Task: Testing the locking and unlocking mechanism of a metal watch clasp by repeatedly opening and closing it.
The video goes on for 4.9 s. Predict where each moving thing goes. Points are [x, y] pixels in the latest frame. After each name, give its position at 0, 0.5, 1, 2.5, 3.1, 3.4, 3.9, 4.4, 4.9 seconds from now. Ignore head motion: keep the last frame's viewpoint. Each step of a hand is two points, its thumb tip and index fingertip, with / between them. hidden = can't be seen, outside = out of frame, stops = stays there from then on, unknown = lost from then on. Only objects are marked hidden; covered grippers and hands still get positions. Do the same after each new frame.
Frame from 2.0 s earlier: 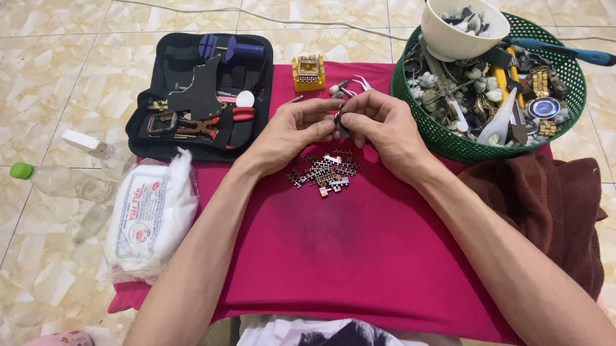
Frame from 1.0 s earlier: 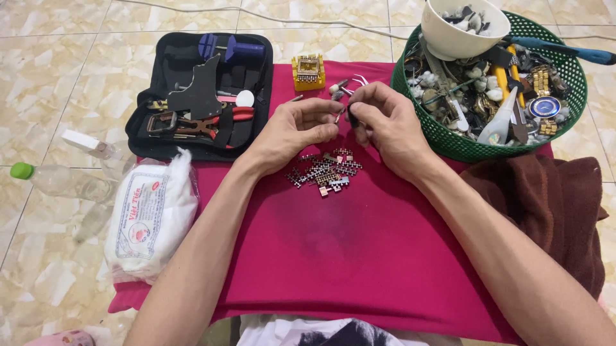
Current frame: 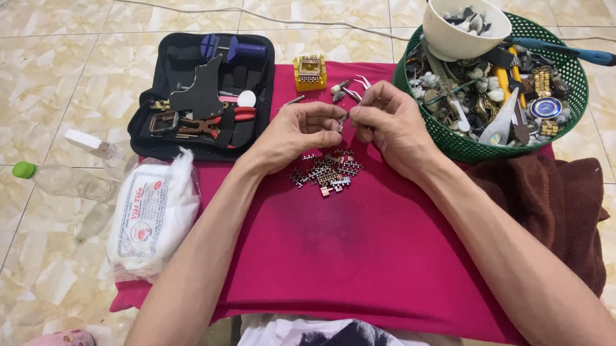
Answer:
right hand: [352, 112]/[363, 103] [351, 120]/[362, 108] [350, 122]/[359, 110] [353, 111]/[357, 102] [348, 111]/[348, 110] [347, 112]/[345, 114] [348, 113]/[346, 119] [348, 108]/[353, 117] [348, 113]/[354, 123]

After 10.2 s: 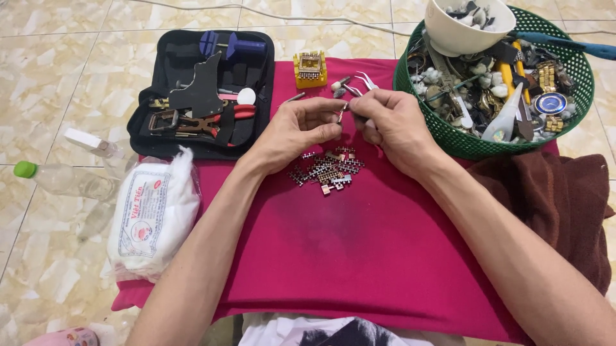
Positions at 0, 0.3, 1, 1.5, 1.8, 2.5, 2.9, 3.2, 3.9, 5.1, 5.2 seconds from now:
small dark sandpaper piece: [359, 117] [357, 122] [351, 127] [354, 125] [356, 125] [358, 119] [358, 124] [359, 118] [357, 123] stops
right hand: [354, 105]/[355, 115] [349, 110]/[353, 121] [343, 114]/[346, 123] [344, 112]/[347, 120] [347, 113]/[351, 122] [350, 105]/[351, 116] [346, 110]/[352, 122] [350, 105]/[356, 116] [348, 108]/[352, 119] stops

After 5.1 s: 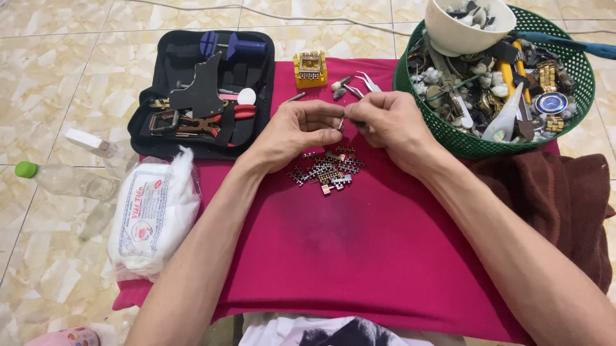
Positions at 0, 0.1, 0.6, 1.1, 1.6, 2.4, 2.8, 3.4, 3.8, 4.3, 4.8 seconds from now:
small metal watch clasp link: [342, 122] [341, 122] [342, 119] [342, 109] stops
small dark sandpaper piece: [358, 124] [357, 124] [358, 121] [351, 122] [352, 122] [353, 118] [356, 117] [357, 116] [348, 118] [347, 121] [348, 116]
left hand: [342, 139]/[346, 109] [343, 138]/[346, 109] [343, 135]/[346, 107] [343, 128]/[343, 99] [344, 128]/[345, 97] [340, 132]/[343, 98] [341, 128]/[344, 94] [345, 126]/[342, 92] [348, 128]/[344, 92] [347, 132]/[344, 100] [346, 127]/[343, 95]

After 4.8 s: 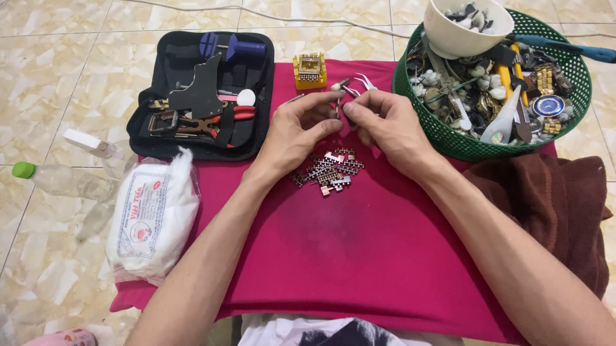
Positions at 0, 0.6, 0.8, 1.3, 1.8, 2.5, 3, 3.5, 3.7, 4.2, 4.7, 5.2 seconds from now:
small metal watch clasp link: [338, 109] [337, 105] [340, 109] [341, 108] [342, 115] stops

